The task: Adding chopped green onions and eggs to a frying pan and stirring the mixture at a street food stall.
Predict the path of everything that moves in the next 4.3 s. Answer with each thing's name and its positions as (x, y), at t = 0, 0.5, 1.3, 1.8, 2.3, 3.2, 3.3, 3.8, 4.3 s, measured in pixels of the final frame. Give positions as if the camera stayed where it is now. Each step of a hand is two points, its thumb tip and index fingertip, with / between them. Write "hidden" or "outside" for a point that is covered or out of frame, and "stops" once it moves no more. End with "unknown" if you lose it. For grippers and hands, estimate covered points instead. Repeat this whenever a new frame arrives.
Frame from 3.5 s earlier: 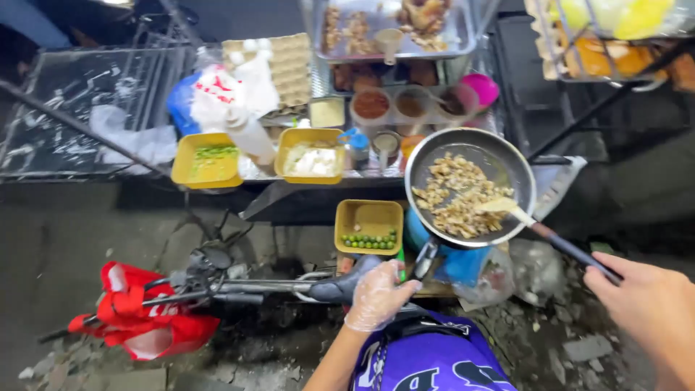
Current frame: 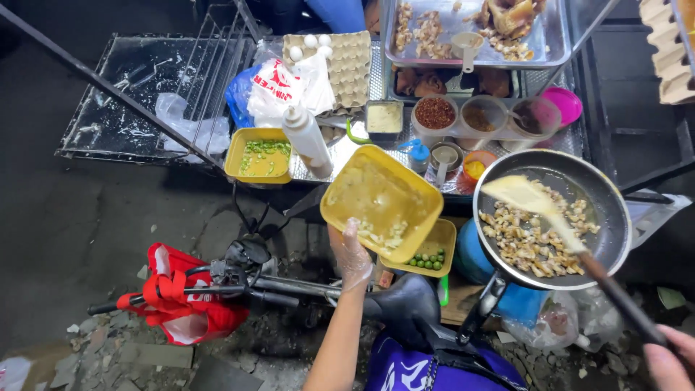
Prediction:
slotted spatula with dark handle: (584, 258) (524, 285) (545, 238) (600, 245) (629, 246) (640, 228) (622, 233) (642, 243) (660, 247)
yellow plastic onion tub: (381, 203) (501, 255) (522, 202) (549, 180) (587, 176) (607, 162) (609, 164) (594, 158) (601, 158)
left hand: (352, 222)/(342, 197) (453, 264)/(439, 246) (466, 208)/(456, 196) (495, 185)/(476, 171) (535, 182)/(509, 162) (545, 179)/(522, 152) (548, 181)/(525, 155) (537, 175)/(511, 151) (545, 175)/(517, 152)
right hand: (649, 349)/(654, 327) (589, 355)/(593, 330) (606, 313)/(616, 290) (671, 328)/(676, 304) (674, 305)/outside (680, 281)/outside (664, 278)/(694, 305) outside outside

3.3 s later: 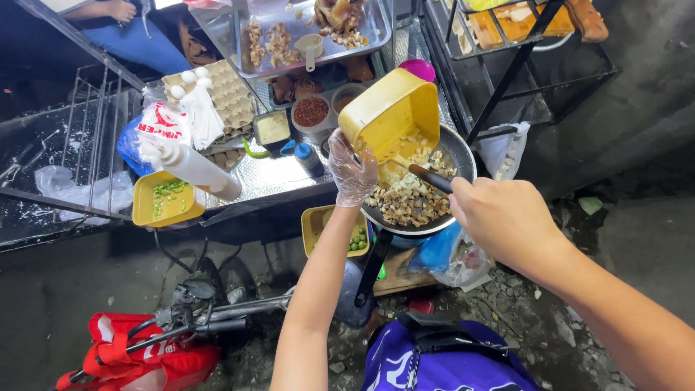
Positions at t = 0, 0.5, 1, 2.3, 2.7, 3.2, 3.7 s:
slotted spatula with dark handle: (419, 172) (435, 175) (447, 174) (438, 150) (427, 157) (419, 179) (433, 177)
yellow plastic onion tub: (391, 119) (383, 117) (384, 115) (384, 111) (392, 111) (408, 113) (422, 123)
left hand: (365, 146)/(347, 129) (358, 143)/(339, 129) (361, 141)/(341, 128) (361, 134)/(338, 120) (362, 140)/(336, 115) (375, 146)/(348, 111) (385, 146)/(358, 119)
right hand: (456, 198)/(477, 211) (478, 203)/(499, 213) (489, 205)/(508, 212) (477, 189)/(485, 186) (469, 194)/(473, 197) (459, 222)/(461, 216) (470, 224)/(474, 214)

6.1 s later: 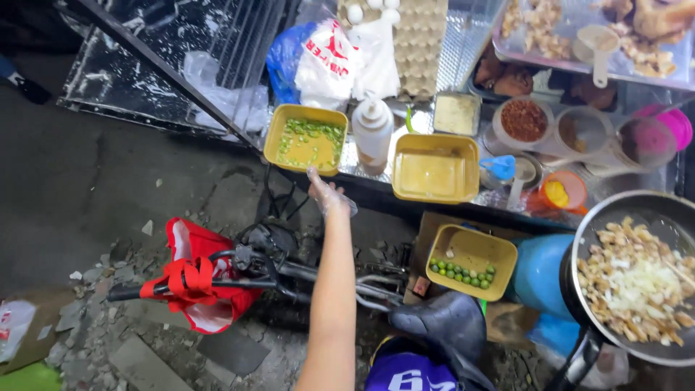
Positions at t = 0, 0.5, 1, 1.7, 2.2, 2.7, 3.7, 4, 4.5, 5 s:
slotted spatula with dark handle: hidden hidden (658, 366) outside outside outside outside outside outside outside
yellow tub of chopped greens: (306, 140) (303, 194) (605, 348) outside outside outside outside outside outside outside
left hand: (312, 164)/(315, 181) (304, 209)/(303, 211) (501, 303)/(475, 295) (617, 240)/(613, 236) (646, 229)/(636, 206) (634, 214)/(627, 192) (643, 214)/(639, 193) (620, 203)/(616, 188) (642, 212)/(643, 197) (635, 209)/(636, 194)

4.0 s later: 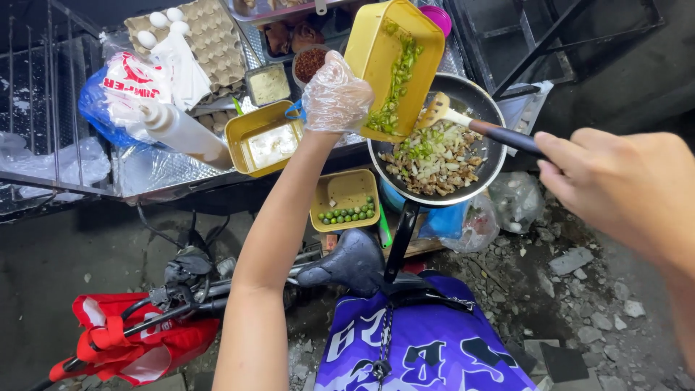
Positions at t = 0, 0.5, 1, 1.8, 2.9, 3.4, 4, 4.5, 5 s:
slotted spatula with dark handle: (478, 127) (460, 107) (460, 124) (469, 130) hidden (510, 187) (468, 132) (496, 154) (494, 128)
yellow tub of chopped greens: (394, 71) (409, 80) (404, 82) (399, 81) (165, 210) (150, 161) (166, 160) stops
black frying pan: (437, 140) (437, 140) (437, 140) (437, 140) (437, 140) (437, 140) (437, 140) (449, 130) (450, 128)
left hand: (350, 88)/(342, 78) (365, 86)/(356, 74) (360, 87)/(351, 75) (356, 87)/(347, 76) (192, 221)/(194, 222) (155, 175)/(171, 177) (382, 225)/(375, 223) (422, 235)/(402, 243) (420, 234)/(407, 247)
right hand: (548, 160)/(550, 150) (511, 145)/(519, 130) (511, 158)/(523, 147) (529, 168)/(547, 174) unknown

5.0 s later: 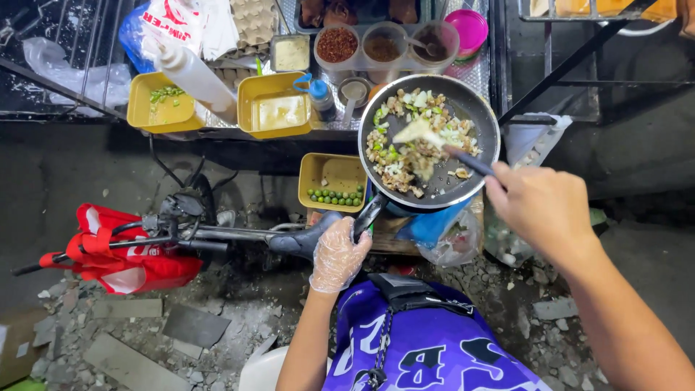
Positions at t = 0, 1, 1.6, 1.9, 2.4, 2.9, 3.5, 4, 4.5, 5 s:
slotted spatula with dark handle: (451, 150) (498, 125) (468, 98) (457, 104) (450, 95) (448, 97) (444, 111) (441, 95) (434, 102) (418, 94)
left hand: (364, 234)/(348, 242) (355, 229)/(349, 227) (355, 228)/(348, 228) (353, 228)/(344, 231) (352, 227)/(342, 232) (353, 227)/(340, 233) (352, 229)/(339, 234) stops
right hand: (493, 177)/(506, 181) (577, 108)/(558, 108) (540, 91)/(538, 94) (527, 90)/(525, 105) (519, 86)/(510, 93) (500, 102)/(506, 108) (507, 119)/(510, 132) (499, 110)/(503, 119) (495, 117)/(496, 124) (474, 95)/(473, 108)

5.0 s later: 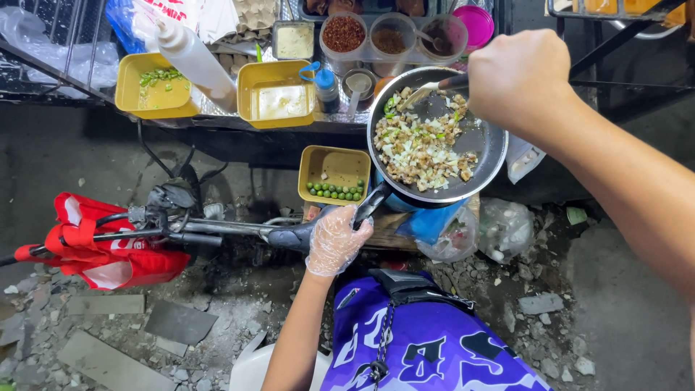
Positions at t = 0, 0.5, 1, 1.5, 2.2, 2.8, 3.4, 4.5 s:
slotted spatula with dark handle: (445, 85) (430, 78) (430, 105) (516, 182) (471, 132) (551, 138) (486, 148) (446, 121)
right hand: (503, 89)/(502, 102) (461, 60)/(458, 69) (499, 116)/(501, 126) (588, 210)/(587, 205) (523, 159)/(527, 153) (631, 139)/(625, 133) (562, 152)/(549, 145) (498, 145)/(499, 146)

